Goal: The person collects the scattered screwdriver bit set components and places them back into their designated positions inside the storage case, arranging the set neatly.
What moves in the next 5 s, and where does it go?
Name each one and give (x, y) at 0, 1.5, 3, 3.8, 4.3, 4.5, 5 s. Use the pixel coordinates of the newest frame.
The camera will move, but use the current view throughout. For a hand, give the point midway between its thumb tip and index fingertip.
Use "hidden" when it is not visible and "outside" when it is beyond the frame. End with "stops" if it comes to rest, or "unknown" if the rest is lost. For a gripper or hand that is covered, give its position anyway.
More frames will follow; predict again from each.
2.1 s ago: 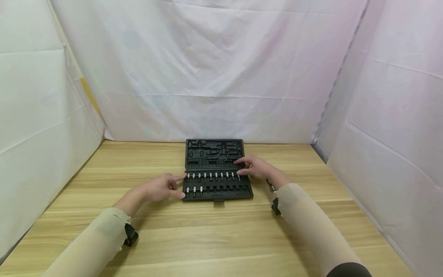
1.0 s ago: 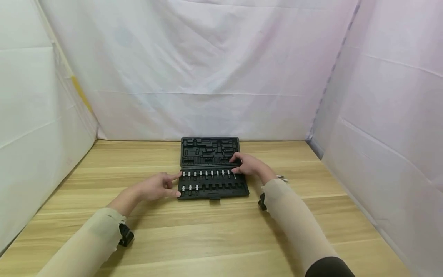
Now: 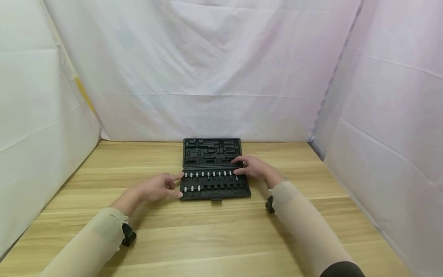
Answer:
silver screwdriver bit socket: hidden (280, 178) (248, 167) (241, 174) stops
right hand: (233, 167) (279, 178) (247, 168) (241, 173) (240, 171) (240, 171) (245, 169)

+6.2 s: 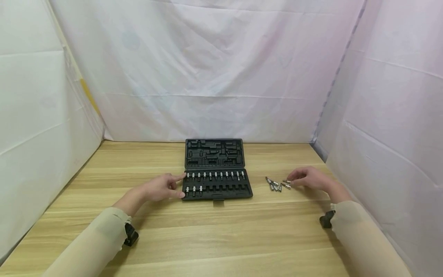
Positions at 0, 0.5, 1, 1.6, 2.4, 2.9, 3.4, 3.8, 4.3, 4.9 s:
silver screwdriver bit socket: (287, 182) (287, 182) (283, 172) (262, 170) (230, 172) (217, 176) (208, 184) (208, 188) stops
right hand: (290, 183) (291, 184) (286, 174) (262, 170) (230, 173) (216, 177) (208, 184) (207, 188) (203, 186) (203, 186)

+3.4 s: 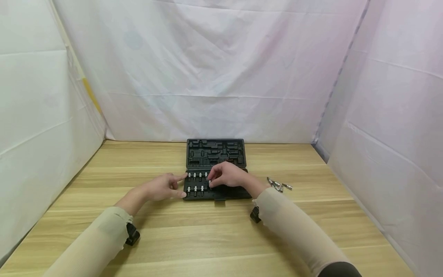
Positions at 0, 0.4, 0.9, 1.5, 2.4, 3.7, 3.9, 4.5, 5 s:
right hand: (209, 184) (208, 188) (205, 186) (204, 186) (205, 187) (269, 172) (281, 177) (289, 187) (290, 187)

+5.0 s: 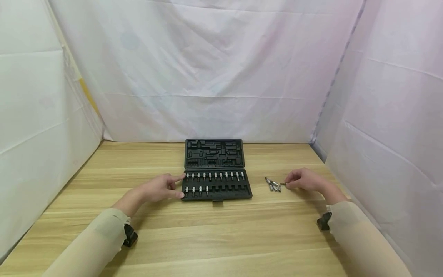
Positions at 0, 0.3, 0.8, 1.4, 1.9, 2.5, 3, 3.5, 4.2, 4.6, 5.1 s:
silver screwdriver bit socket: (284, 184) (284, 175) (263, 168) (239, 167) (221, 179) (213, 188) stops
right hand: (288, 187) (287, 178) (264, 169) (237, 167) (222, 178) (213, 187) (211, 186) (209, 186) (209, 186) (209, 186) (218, 181)

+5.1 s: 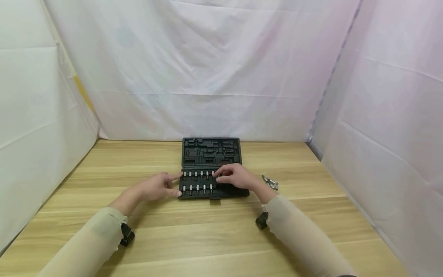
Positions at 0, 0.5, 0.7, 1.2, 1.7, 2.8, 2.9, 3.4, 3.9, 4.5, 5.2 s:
silver screwdriver bit socket: (276, 186) (276, 186) (276, 186) (277, 187) (280, 189) (248, 176) (244, 177) (227, 180) (218, 186) (218, 187) (218, 190)
right hand: (215, 179) (246, 173) (259, 174) (278, 186) (281, 192) (248, 177) (244, 177) (227, 180) (217, 185) stops

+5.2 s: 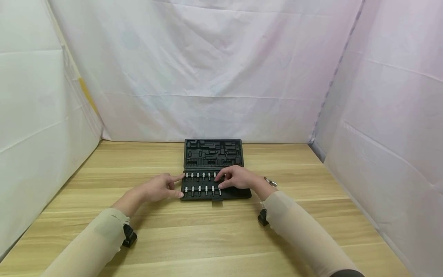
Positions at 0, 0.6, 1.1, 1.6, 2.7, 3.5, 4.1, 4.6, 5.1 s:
silver screwdriver bit socket: (274, 183) (274, 183) (274, 183) (274, 183) (280, 182) (258, 171) (241, 175) (229, 182) (226, 188)
right hand: (217, 185) (217, 186) (235, 176) (268, 178) (281, 184) (258, 173) (241, 175) (229, 182) (228, 188)

